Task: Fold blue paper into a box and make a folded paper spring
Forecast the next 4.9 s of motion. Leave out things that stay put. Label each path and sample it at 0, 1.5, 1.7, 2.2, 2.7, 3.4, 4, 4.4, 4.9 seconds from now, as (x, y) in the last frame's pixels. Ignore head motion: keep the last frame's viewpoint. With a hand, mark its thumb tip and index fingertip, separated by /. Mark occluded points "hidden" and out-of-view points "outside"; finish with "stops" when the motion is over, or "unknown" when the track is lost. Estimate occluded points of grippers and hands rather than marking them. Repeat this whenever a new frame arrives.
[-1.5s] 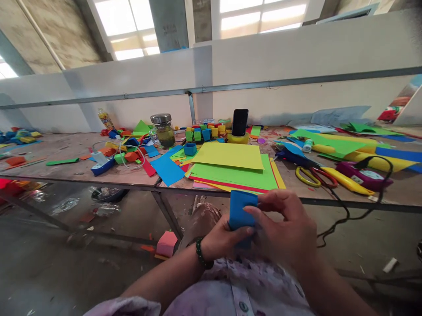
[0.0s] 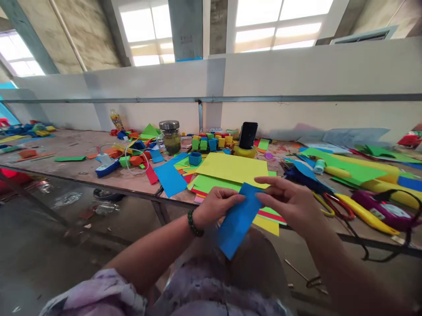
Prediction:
blue origami paper: (239, 219) (246, 173) (246, 172) (247, 183) (237, 187) (241, 184) (236, 187) (240, 183) (242, 181)
left hand: (248, 196)/(244, 206) (253, 193)/(249, 176) (252, 195)/(249, 176) (250, 207)/(250, 187) (239, 218)/(238, 195) (239, 222)/(238, 196) (239, 223)/(239, 195) (243, 208)/(238, 196) (241, 189)/(240, 175)
right hand: (254, 194)/(254, 183) (244, 169)/(250, 168) (246, 166)/(253, 166) (240, 178)/(247, 180) (234, 181)/(245, 182) (242, 174)/(252, 173) (233, 182)/(240, 181) (255, 180)/(252, 175) (251, 182)/(249, 169)

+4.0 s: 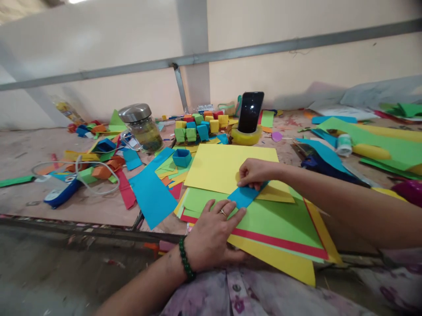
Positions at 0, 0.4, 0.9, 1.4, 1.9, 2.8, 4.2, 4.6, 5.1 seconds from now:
blue origami paper: (241, 197) (246, 192) (248, 185) (244, 174) (245, 176) (244, 178) (263, 190) (257, 184) (251, 188)
left hand: (253, 259)/(246, 211) (259, 244)/(246, 213) (249, 199)/(244, 175) (235, 163)/(238, 164) (229, 162)/(235, 168) (228, 161)/(232, 166) (271, 187)/(256, 193) (257, 203)/(250, 171) (252, 194)/(248, 190)
right hand: (236, 189)/(245, 185) (266, 184)/(260, 172) (261, 186)/(255, 163) (266, 172)/(261, 156) (271, 173)/(267, 151) (272, 178)/(265, 160) (284, 174)/(280, 181) (271, 166)/(278, 179) (277, 186)/(282, 187)

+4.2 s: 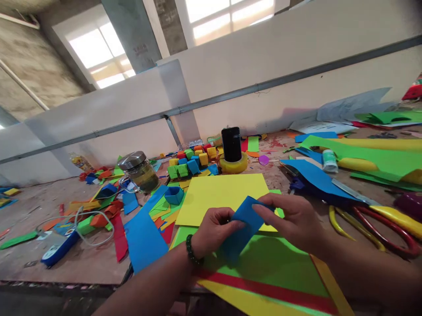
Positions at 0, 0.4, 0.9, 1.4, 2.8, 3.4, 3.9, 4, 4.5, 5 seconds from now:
blue origami paper: (243, 226) (242, 218) (238, 222) (246, 243) (239, 235) (234, 239) (234, 240) (234, 239) (238, 241) (244, 239)
left hand: (248, 224)/(241, 229) (243, 242)/(235, 203) (237, 231)/(237, 225) (252, 268)/(242, 218) (230, 260)/(238, 245) (243, 314)/(235, 275) (240, 312)/(235, 274) (239, 311)/(235, 272) (237, 313)/(233, 271) outside/(243, 265)
right hand: (255, 208)/(257, 215) (250, 198)/(261, 210) (262, 219)/(270, 218) (269, 243)/(257, 234) (264, 257)/(249, 254) (242, 268)/(261, 269) (244, 267)/(263, 266) (249, 266)/(269, 264) (272, 255)/(299, 253) (259, 226)/(267, 207)

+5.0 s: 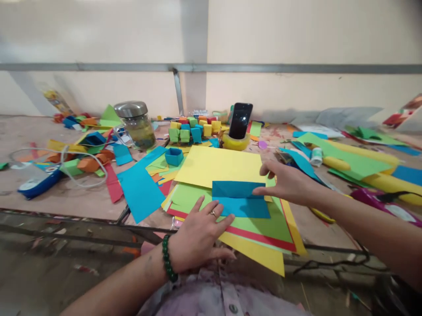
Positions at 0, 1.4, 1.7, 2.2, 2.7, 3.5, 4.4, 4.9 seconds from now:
blue origami paper: (240, 199) (239, 221) (236, 219) (237, 216) (238, 215) (229, 216) (230, 212) (226, 213)
left hand: (239, 259)/(235, 218) (238, 259)/(240, 226) (233, 252)/(237, 227) (235, 261)/(234, 228) (249, 256)/(240, 217) (213, 232)/(224, 217) (228, 234)/(226, 213) (224, 236)/(229, 219)
right hand: (255, 191)/(265, 179) (220, 203)/(231, 203) (220, 199)/(231, 195) (229, 186)/(241, 184) (263, 210)/(247, 205) (244, 196)/(246, 190) (238, 203)/(239, 185) (233, 221)/(243, 222)

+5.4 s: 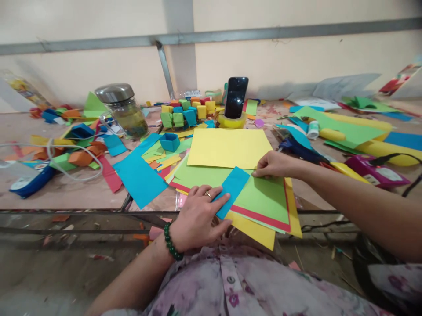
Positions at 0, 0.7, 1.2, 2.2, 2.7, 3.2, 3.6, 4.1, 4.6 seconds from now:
blue origami paper: (230, 190) (217, 192) (220, 190) (229, 187) (229, 194) (229, 194) (243, 205) (239, 257) (251, 272)
left hand: (231, 220)/(230, 196) (223, 210)/(217, 190) (216, 188)/(209, 191) (227, 213)/(226, 191) (223, 207)/(221, 195) (208, 186)/(206, 196) (221, 206)/(213, 207) (249, 276)/(241, 260) (234, 275)/(236, 247)
right hand: (251, 176)/(264, 178) (237, 191)/(235, 182) (230, 207)/(231, 203) (234, 177)/(249, 179) (250, 175)/(249, 169) (237, 167)/(233, 162) (270, 203)/(262, 171) (257, 281)/(270, 225) (287, 283)/(269, 221)

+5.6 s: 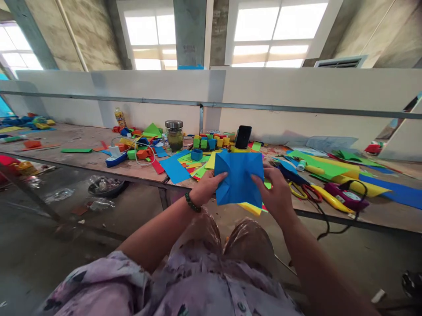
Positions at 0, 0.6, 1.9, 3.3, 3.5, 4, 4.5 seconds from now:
left hand: (232, 175)/(233, 175) (233, 157)/(235, 161) (221, 167)/(221, 160) (225, 188)/(228, 190) (225, 188)/(233, 189) (233, 187)/(234, 181) (236, 199)/(233, 180)
right hand: (253, 178)/(256, 170) (250, 165)/(251, 171) (245, 173)/(247, 179) (269, 183)/(272, 190) (267, 173)/(269, 178) (253, 191)/(259, 195) (246, 188)/(240, 187)

